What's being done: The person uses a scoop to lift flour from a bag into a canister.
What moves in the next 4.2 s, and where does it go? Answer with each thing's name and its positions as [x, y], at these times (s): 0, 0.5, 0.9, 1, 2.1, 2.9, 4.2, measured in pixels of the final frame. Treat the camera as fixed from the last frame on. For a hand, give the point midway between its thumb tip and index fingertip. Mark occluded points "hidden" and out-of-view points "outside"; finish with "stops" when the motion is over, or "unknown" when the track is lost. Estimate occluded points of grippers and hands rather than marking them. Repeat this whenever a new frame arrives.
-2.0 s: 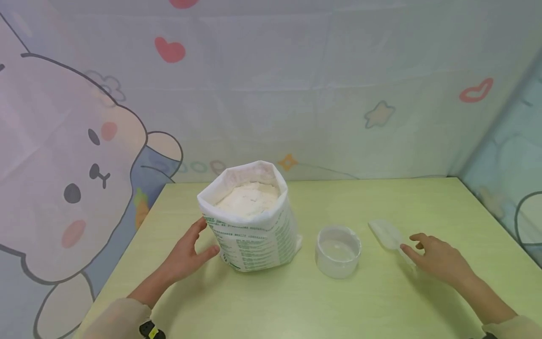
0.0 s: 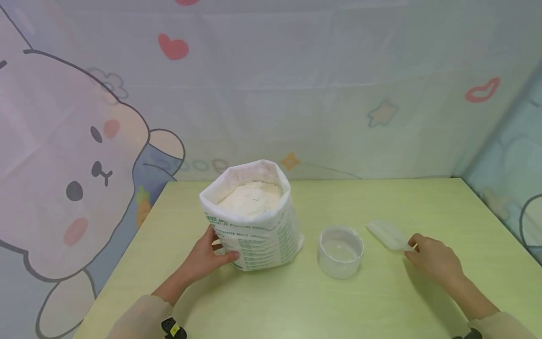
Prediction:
translucent plastic scoop: [391, 237] [391, 236] [392, 236] [392, 236] [382, 210] [359, 183] [317, 141]
right hand: [398, 246] [400, 244] [400, 243] [401, 243] [394, 213] [375, 185] [338, 139]

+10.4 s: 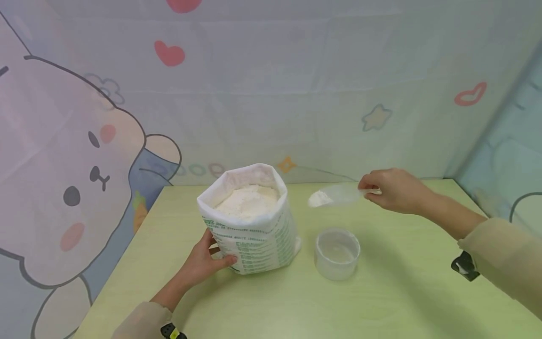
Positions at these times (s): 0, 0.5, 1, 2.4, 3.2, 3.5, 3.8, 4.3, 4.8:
translucent plastic scoop: [340, 195] [345, 211] [350, 222] [345, 225] [345, 224] [346, 223] [346, 223] [340, 202] [332, 182]
right hand: [356, 193] [360, 205] [365, 212] [356, 205] [359, 208] [363, 211] [360, 215] [356, 200] [351, 182]

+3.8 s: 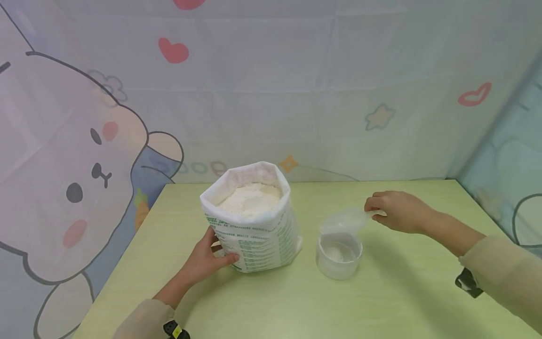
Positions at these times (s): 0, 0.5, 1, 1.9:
translucent plastic scoop: [348, 222] [342, 201] [335, 181] [312, 160]
right hand: [363, 215] [358, 199] [353, 181] [334, 159]

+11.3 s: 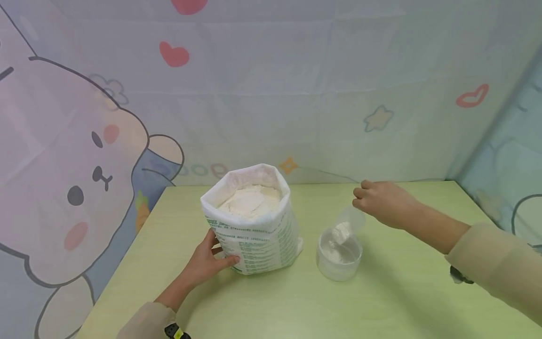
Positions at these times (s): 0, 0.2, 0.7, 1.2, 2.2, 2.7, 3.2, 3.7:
translucent plastic scoop: [350, 223] [350, 224] [347, 226] [349, 225] [349, 226] [348, 223] [344, 218] [341, 207]
right hand: [361, 203] [361, 204] [358, 206] [361, 205] [364, 220] [362, 219] [359, 218] [357, 207]

